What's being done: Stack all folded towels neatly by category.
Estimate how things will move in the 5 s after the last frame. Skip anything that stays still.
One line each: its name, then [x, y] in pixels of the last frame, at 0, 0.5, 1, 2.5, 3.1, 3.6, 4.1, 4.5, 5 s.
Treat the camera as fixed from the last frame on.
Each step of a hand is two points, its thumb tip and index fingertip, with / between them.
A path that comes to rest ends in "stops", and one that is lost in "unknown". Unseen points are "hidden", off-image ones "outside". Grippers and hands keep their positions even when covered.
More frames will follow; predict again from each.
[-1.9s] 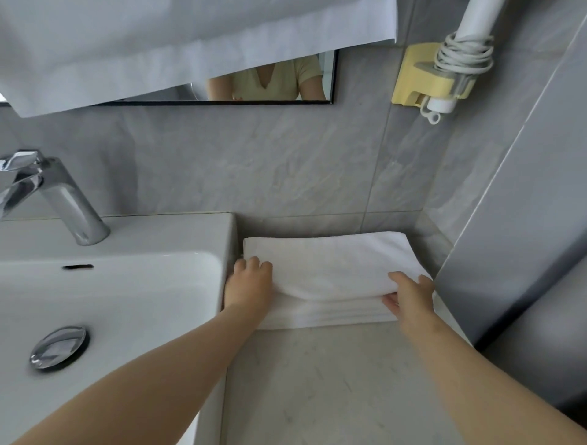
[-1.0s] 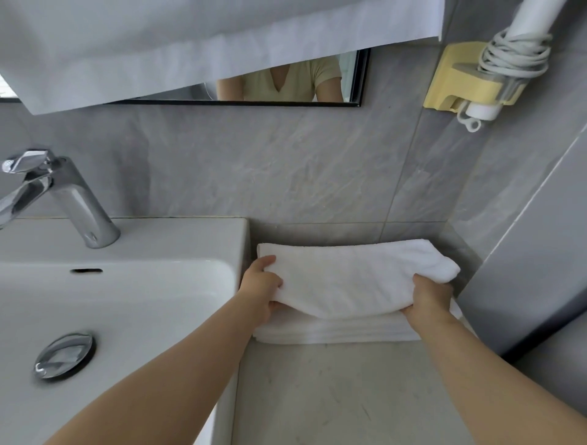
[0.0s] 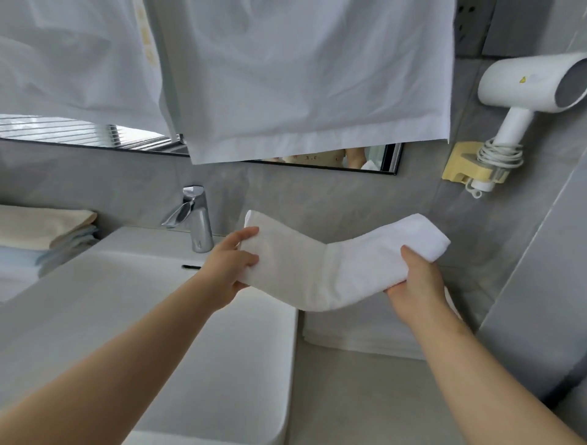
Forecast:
white folded towel: [330, 275] [244, 277] [157, 284] [114, 242] [130, 239] [133, 246] [123, 226] stops
left hand: [254, 259]/[261, 230] [91, 276]/[98, 240] outside outside outside outside outside outside/[12, 311] [70, 434]/[115, 408]
right hand: [399, 245]/[397, 228] [270, 235]/[263, 222] [75, 233]/[86, 221] outside [37, 205]/[50, 196] [48, 224]/[66, 216] outside/[19, 258] outside/[32, 334] outside

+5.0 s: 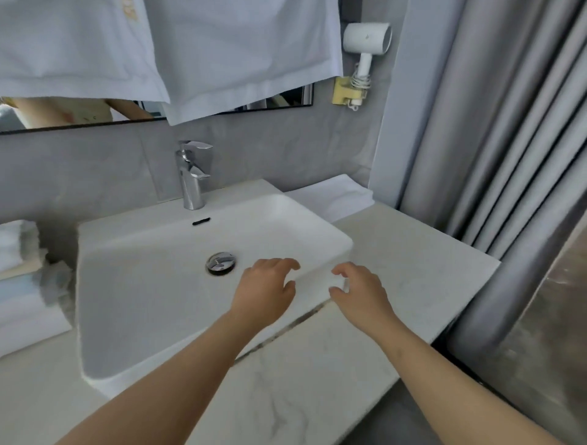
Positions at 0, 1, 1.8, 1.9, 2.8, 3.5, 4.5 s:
white folded towel: [328, 195] [328, 195] [328, 195] [328, 195] [328, 195] [341, 185] [354, 186]
left hand: [292, 276]/[298, 258] [326, 206]/[327, 197] [347, 198]/[342, 193] [345, 199]/[341, 194] [329, 207]/[320, 204] [321, 217]/[319, 214] [326, 213]/[313, 217]
right hand: [331, 284]/[331, 266] [347, 215]/[345, 207] [368, 199]/[362, 195] [368, 198]/[362, 195] [354, 200]/[347, 195] [358, 198]/[345, 192] [371, 198]/[366, 197]

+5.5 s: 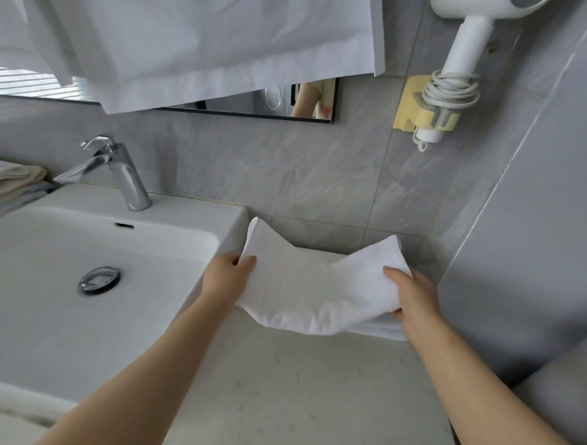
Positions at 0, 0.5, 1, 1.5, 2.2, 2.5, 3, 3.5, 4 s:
white folded towel: [323, 292] [211, 324] outside outside outside outside outside outside outside
left hand: [248, 258]/[244, 271] [73, 316]/[85, 325] outside unknown
right hand: [384, 267]/[385, 264] [266, 267]/[264, 263] outside outside outside outside outside outside outside

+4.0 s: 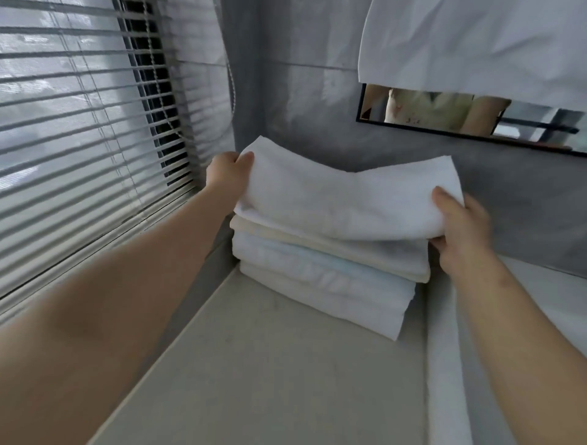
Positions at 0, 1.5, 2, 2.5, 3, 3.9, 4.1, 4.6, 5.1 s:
white folded towel: [347, 202] [333, 208] stops
left hand: [246, 153]/[243, 173] [407, 344]/[406, 329] outside unknown
right hand: [435, 184]/[438, 183] [471, 378]/[483, 364] outside unknown

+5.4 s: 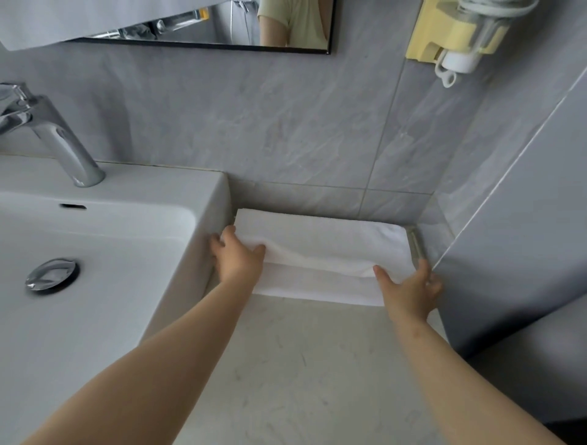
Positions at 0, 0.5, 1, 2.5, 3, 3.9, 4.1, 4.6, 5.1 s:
white folded towel: [323, 246] [321, 253] [322, 255] outside outside outside outside outside outside
left hand: [260, 243]/[233, 229] [243, 229]/[246, 239] [243, 239]/[243, 226] unknown
right hand: [376, 266]/[420, 258] [391, 252]/[408, 262] [377, 247]/[386, 247] outside unknown

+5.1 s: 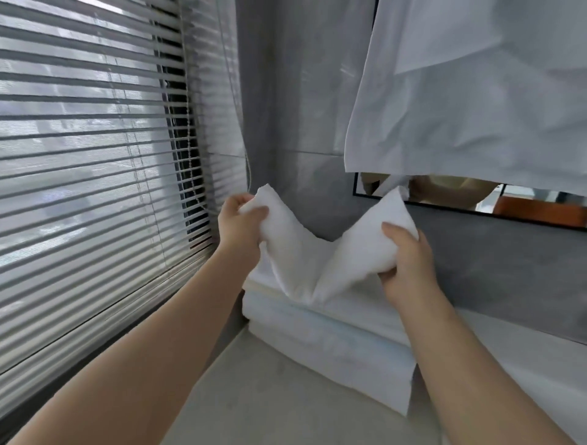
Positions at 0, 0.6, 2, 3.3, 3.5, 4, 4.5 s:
white folded towel: [323, 264] [341, 274] [330, 248] [330, 248] [330, 248] hidden hidden
left hand: [265, 211]/[256, 204] [259, 244]/[259, 236] [385, 381]/[393, 349] unknown
right hand: [381, 224]/[393, 219] [415, 264]/[424, 262] [475, 433]/[496, 391] unknown

